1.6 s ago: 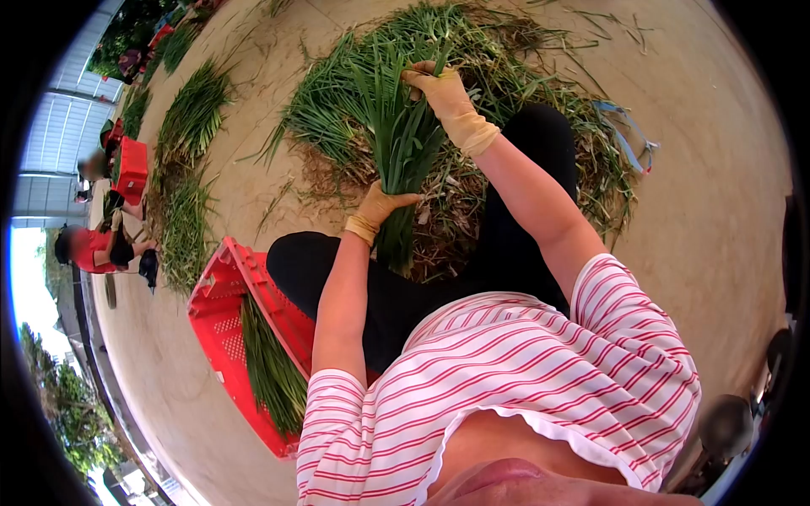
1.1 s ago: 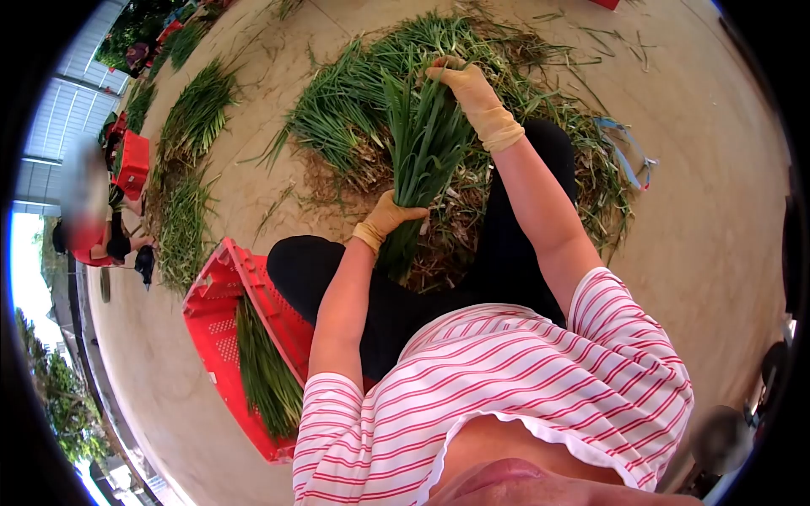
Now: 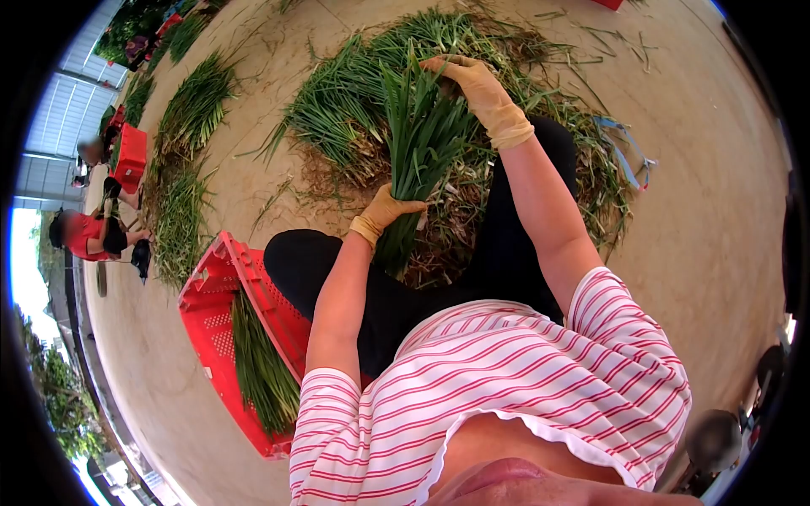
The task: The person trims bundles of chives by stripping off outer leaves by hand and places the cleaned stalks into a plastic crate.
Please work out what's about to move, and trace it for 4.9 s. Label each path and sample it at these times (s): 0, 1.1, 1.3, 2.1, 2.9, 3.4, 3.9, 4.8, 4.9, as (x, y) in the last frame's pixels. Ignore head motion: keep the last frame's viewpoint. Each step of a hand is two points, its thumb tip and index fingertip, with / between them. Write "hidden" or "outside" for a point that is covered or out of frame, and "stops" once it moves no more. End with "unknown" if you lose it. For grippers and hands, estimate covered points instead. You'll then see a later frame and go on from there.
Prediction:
bundle of green chives: (410, 164) (413, 169) (413, 170) (404, 168) (388, 148) (329, 160) (361, 166) (355, 178) (358, 177)
left hand: (425, 206)/(423, 191) (428, 206)/(426, 192) (427, 206)/(426, 192) (421, 194)/(416, 180) (408, 186)/(398, 173) (346, 155)/(346, 152) (370, 159)/(352, 162) (336, 157)/(357, 158) (340, 154)/(360, 156)
right hand: (433, 62)/(423, 67) (423, 97)/(406, 83) (426, 101)/(415, 94) (389, 142)/(380, 139) (404, 81)/(405, 73) (372, 223)/(372, 162) (375, 204)/(379, 205) (366, 217)/(363, 205) (367, 218)/(366, 204)

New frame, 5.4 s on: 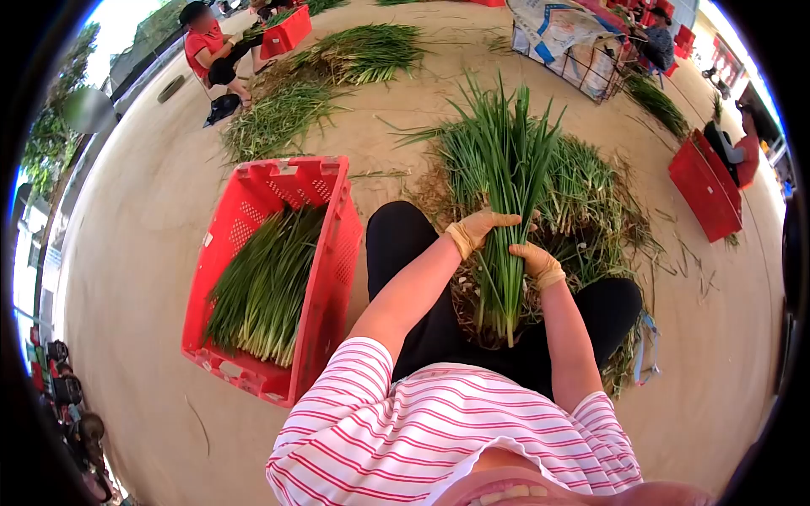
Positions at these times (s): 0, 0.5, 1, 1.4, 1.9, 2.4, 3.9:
bundle of green chives: (509, 209) (503, 202) (527, 207) (530, 215) (519, 210) (524, 213) (509, 217)
left hand: (519, 217)/(533, 208) (519, 211)/(520, 205) (536, 232)/(536, 227) (536, 239)/(537, 233) (531, 229)/(530, 220) (533, 239)/(535, 231) (515, 186)/(516, 190)
right hand: (509, 244)/(493, 238) (529, 242)/(530, 232) (584, 166)/(582, 164) (614, 160)/(610, 162) (519, 214)/(529, 215) (562, 178)/(564, 166) (516, 220)/(512, 228)

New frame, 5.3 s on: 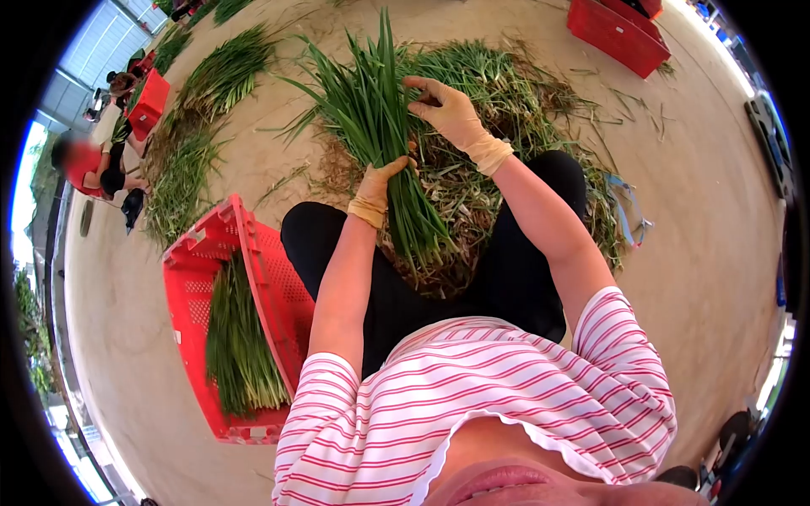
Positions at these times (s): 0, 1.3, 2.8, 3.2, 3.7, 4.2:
bundle of green chives: (390, 152) (398, 152) (355, 164) (346, 169) (337, 170) (330, 172)
left hand: (404, 156)/(410, 146) (415, 162)/(416, 154) (321, 145)/(327, 140) (299, 151)/(304, 145) (292, 152)/(299, 148) (288, 152)/(295, 149)
right hand: (413, 106)/(407, 90) (413, 106)/(412, 108) (412, 153)/(412, 144) (448, 113)/(441, 118) (453, 142)/(462, 137) (502, 132)/(516, 98)

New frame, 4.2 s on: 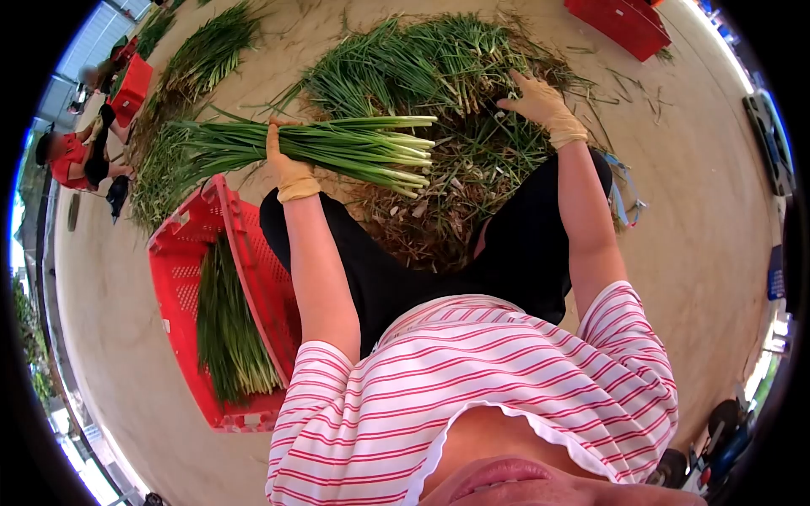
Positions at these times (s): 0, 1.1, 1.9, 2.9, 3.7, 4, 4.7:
bundle of green chives: (316, 145) (391, 123) (399, 119) (414, 121) (409, 123) (420, 125) (443, 135)
left hand: (272, 126)/(279, 123) (409, 132)/(410, 125) (419, 139)/(418, 136) (427, 143)/(428, 144) (427, 143)/(425, 142) (433, 149)/(429, 146) (454, 162)/(448, 155)
right hand: (500, 104)/(515, 71) (425, 69)/(421, 62) (427, 65)/(421, 76) (438, 43)/(429, 53) (428, 74)/(428, 76) (493, 20)/(478, 24) (517, 6)/(503, 10)

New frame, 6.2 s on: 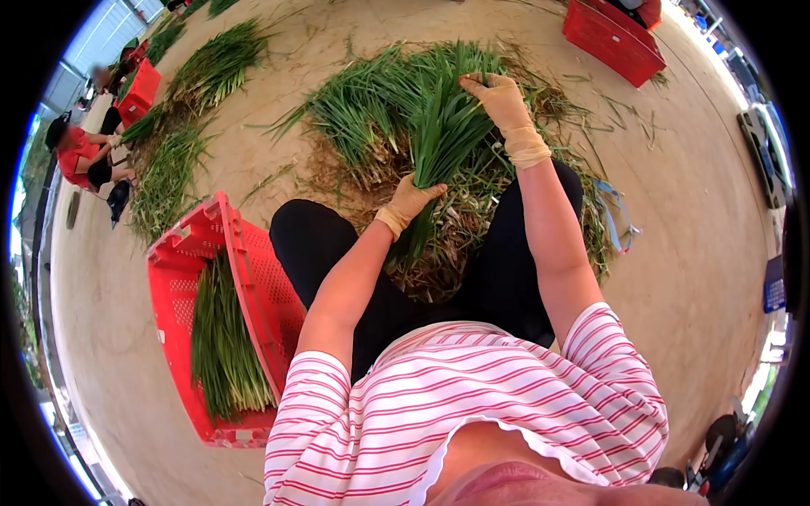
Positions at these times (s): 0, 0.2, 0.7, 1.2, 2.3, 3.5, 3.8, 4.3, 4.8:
bundle of green chives: (433, 158) (432, 157) (435, 158) (430, 156) (152, 276) (215, 179) (223, 168) (241, 156) (371, 149)
left hand: (444, 185)/(441, 178) (443, 185)/(441, 179) (444, 186)/(441, 181) (441, 182)/(437, 177) (100, 270)/(90, 250) (179, 133)/(183, 130) (187, 126)/(194, 127) (223, 117)/(227, 119) (327, 129)/(320, 110)
right hand: (463, 80)/(462, 82) (459, 86)/(459, 81) (471, 76)/(473, 76) (472, 87)/(464, 77) (458, 103)/(450, 98) (264, 194)/(244, 143) (343, 236)/(326, 227) (368, 222)/(373, 145) (387, 177)/(375, 176)

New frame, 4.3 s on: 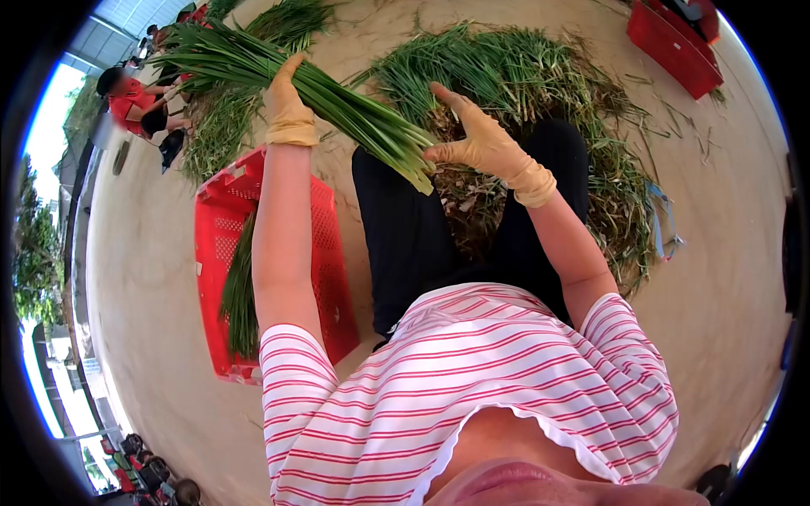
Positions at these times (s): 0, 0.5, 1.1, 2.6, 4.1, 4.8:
bundle of green chives: (310, 91) (435, 95) (404, 153) (360, 184) (374, 192) (381, 199)
left hand: (297, 55)/(301, 58) (395, 72)/(389, 60) (389, 160)/(421, 123) (364, 214)/(368, 188) (377, 220)/(379, 194) (374, 219)/(367, 191)
right hand: (425, 157)/(436, 92) (448, 121)/(436, 120) (422, 169)/(407, 163) (444, 91)/(438, 90) (500, 90)/(490, 94) (465, 135)/(457, 130)

